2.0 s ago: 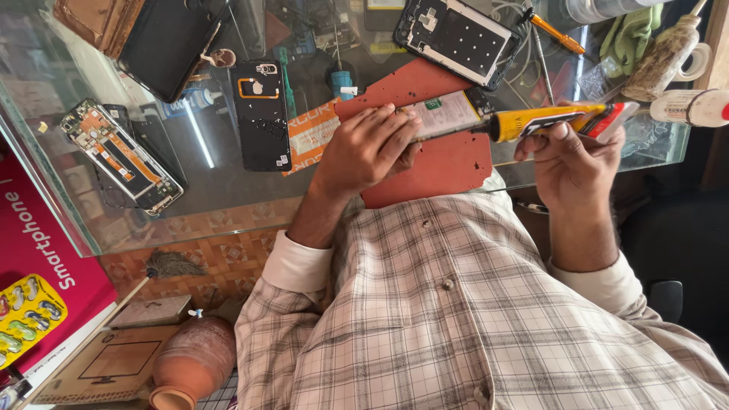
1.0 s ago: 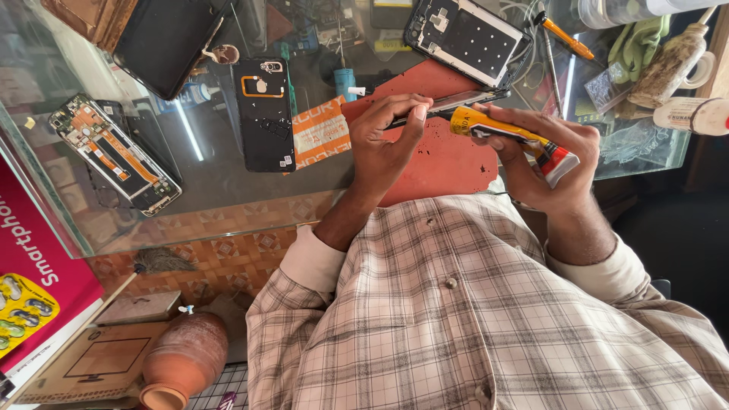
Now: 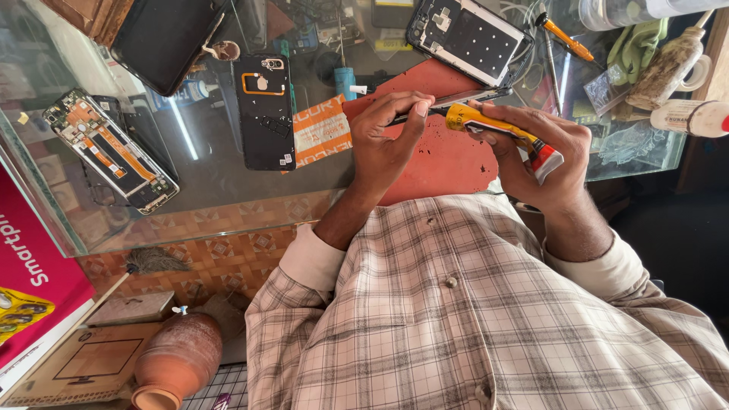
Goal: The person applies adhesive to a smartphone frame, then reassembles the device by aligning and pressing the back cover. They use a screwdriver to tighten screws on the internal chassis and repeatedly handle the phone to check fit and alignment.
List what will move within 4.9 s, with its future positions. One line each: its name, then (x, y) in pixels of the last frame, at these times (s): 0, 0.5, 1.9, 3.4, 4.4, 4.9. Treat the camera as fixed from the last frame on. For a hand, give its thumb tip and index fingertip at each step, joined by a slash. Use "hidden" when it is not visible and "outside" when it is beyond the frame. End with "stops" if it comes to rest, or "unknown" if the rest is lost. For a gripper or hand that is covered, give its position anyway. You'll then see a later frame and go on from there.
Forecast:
yellow adhesive tube: (501, 129) (510, 131) (573, 86) stops
left hand: (426, 100)/(430, 94) (423, 103)/(428, 97) (431, 117)/(433, 104) (427, 120)/(423, 107) stops
right hand: (489, 127)/(488, 103) (495, 129)/(496, 106) (483, 99)/(491, 94) (442, 108)/(450, 97) (450, 102)/(449, 94) (440, 120)/(446, 111)

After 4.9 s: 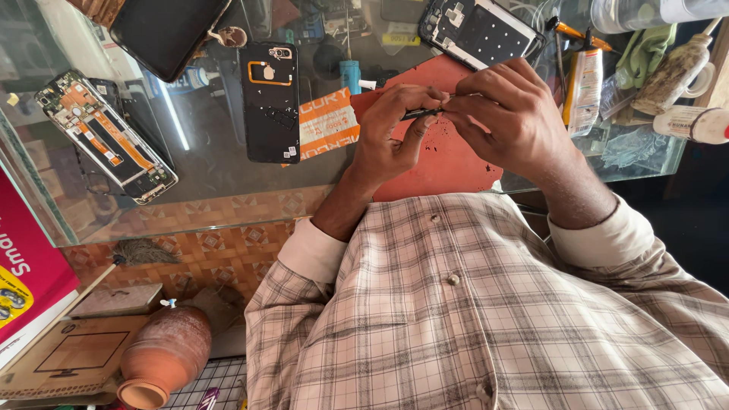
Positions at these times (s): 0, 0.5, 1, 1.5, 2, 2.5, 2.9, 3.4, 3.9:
opened smartphone with exposed battery: (453, 108) (451, 109) (455, 107) (453, 105) (453, 102) (459, 99) (456, 100) (465, 100) (475, 97)
left hand: (434, 115)/(434, 102) (437, 114)/(435, 104) (437, 117)/(433, 104) (437, 116)/(437, 100) (432, 109)/(443, 98) (431, 99)/(429, 88) (443, 101)/(432, 99) (440, 105)/(430, 98) (441, 96)/(433, 95)
right hand: (449, 117)/(455, 108) (449, 117)/(448, 112) (450, 121)/(456, 99) (450, 115)/(451, 104) (452, 114)/(453, 105) (449, 113)/(453, 105) (449, 112)/(453, 102) (450, 112)/(459, 95) (448, 114)/(469, 83)

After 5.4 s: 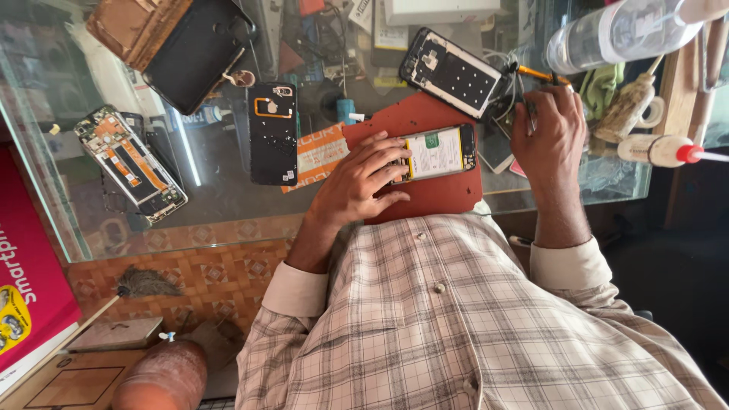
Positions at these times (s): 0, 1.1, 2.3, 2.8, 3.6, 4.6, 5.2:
yellow adhesive tube: hidden (508, 98) (358, 187) (361, 187) (384, 204) (398, 189) (418, 183)
small white tube cap: (357, 116) (357, 116) hidden (372, 90) (417, 200) (402, 186) hidden
left hand: (404, 199)/(402, 172) (440, 174)/(429, 157) (383, 167)/(356, 193) (383, 166)/(357, 194) (402, 195)/(377, 197) (400, 176)/(387, 177) (419, 172)/(404, 173)
right hand: (524, 107)/(529, 101) (498, 117)/(528, 84) (370, 120)/(364, 105) (381, 95)/(368, 74) (423, 206)/(429, 186) (415, 192)/(432, 189) (426, 173)/(442, 196)

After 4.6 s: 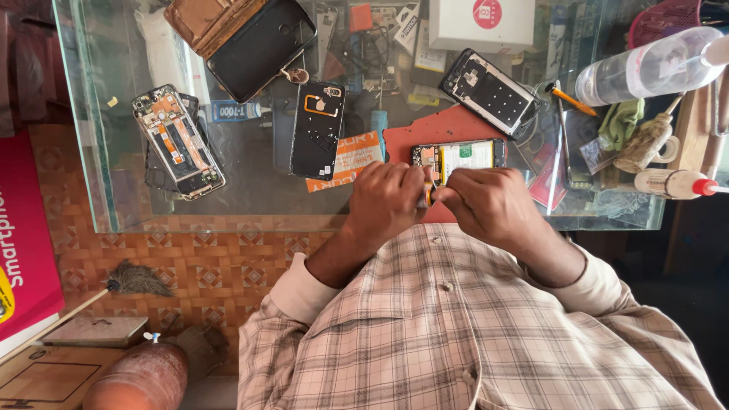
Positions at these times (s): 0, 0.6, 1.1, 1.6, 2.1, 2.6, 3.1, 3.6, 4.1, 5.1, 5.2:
opened smartphone with exposed battery: (459, 161) (459, 161) (459, 161) (457, 156) (458, 171) (454, 171) (447, 171) (450, 162) (448, 169) stops
yellow adhesive tube: (426, 194) (442, 193) (502, 183) (566, 131) stops
left hand: (428, 182)/(415, 182) (445, 182)/(431, 181) (479, 194)/(479, 148) (427, 175)/(399, 128) (431, 184)/(407, 136) (431, 186)/(403, 140) (426, 182)/(402, 136) (423, 167)/(400, 134) (346, 150)/(283, 121) (336, 137)/(295, 104) (337, 135)/(297, 105)
right hand: (443, 197)/(460, 196) (453, 182)/(464, 208) (513, 183)/(508, 191) (564, 171)/(591, 137) outside/(546, 340) outside outside (681, 361)/(563, 308) (499, 159)/(513, 133) (460, 177)/(482, 141) (461, 174)/(482, 140)

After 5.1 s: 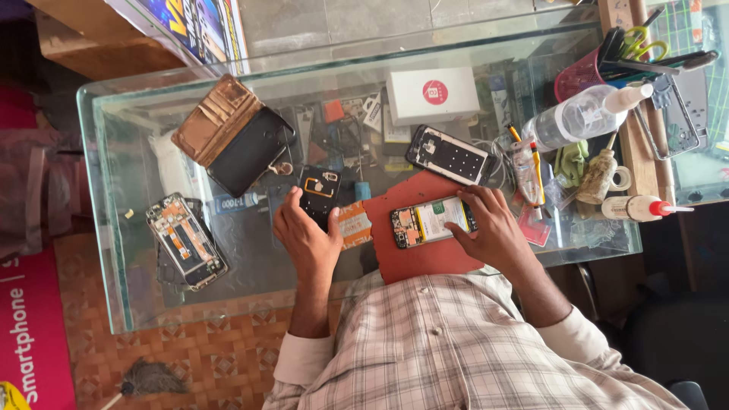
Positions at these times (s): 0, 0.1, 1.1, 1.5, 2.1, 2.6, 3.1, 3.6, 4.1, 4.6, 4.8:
opened smartphone with exposed battery: (434, 220) (434, 222) (434, 223) (430, 224) (430, 222) (431, 222) (433, 220) (434, 209) (427, 197) (432, 217) (433, 218)
black phone housing frame with silver border: (450, 155) (450, 155) (457, 163) (436, 223) (431, 223) (430, 221) (432, 220) (432, 208) (426, 197) (430, 217) (432, 218)
left hand: (336, 210)/(297, 190) (336, 209)/(299, 190) (413, 252)/(389, 198) (409, 256)/(386, 199) (407, 254)/(395, 212) (406, 248)/(397, 216) (395, 243)/(396, 215) (408, 216)/(404, 198) (424, 209)/(372, 174) (435, 227)/(398, 168) (436, 229)/(400, 168)
right hand: (450, 227)/(461, 194) (450, 225)/(461, 193) (465, 194)/(473, 151) (459, 245)/(447, 210) (451, 242)/(437, 217) (452, 241)/(437, 216) (450, 249)/(437, 217) (456, 217)/(443, 198) (444, 214)/(443, 195) (452, 241)/(440, 210) (450, 249)/(441, 205)

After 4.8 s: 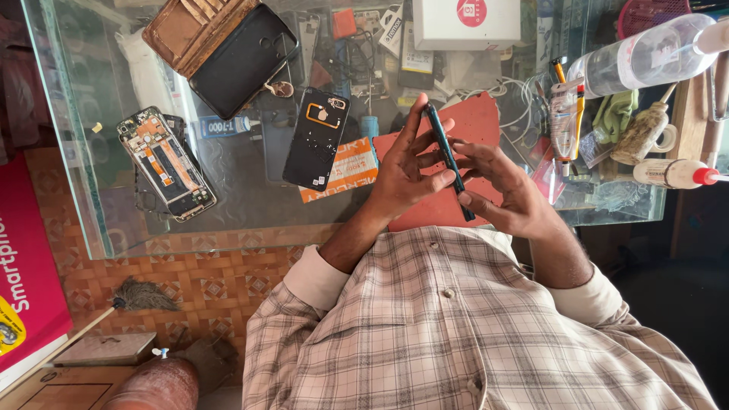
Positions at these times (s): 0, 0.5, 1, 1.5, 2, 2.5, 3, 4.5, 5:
opened smartphone with exposed battery: (450, 162) (451, 160) (450, 160) (451, 161) (452, 163) (452, 169) (474, 174) (485, 228) (437, 191)
black phone housing frame with silver border: (450, 162) (452, 160) (451, 160) (451, 161) (452, 163) (452, 169) (474, 174) (485, 228) (437, 191)
left hand: (449, 175)/(418, 98) (448, 175)/(418, 97) (451, 179)/(421, 96) (450, 178)/(421, 96) (450, 180)/(426, 97) (454, 194)/(433, 106) (468, 205)/(464, 146) (462, 248)/(494, 199) (426, 143)/(457, 151)
right hand: (461, 198)/(460, 147) (464, 200)/(465, 145) (462, 200)/(458, 149) (464, 201)/(461, 149) (460, 205)/(457, 152) (457, 214)/(459, 158) (503, 196)/(511, 152) (522, 212)/(516, 200) (464, 178)/(461, 162)

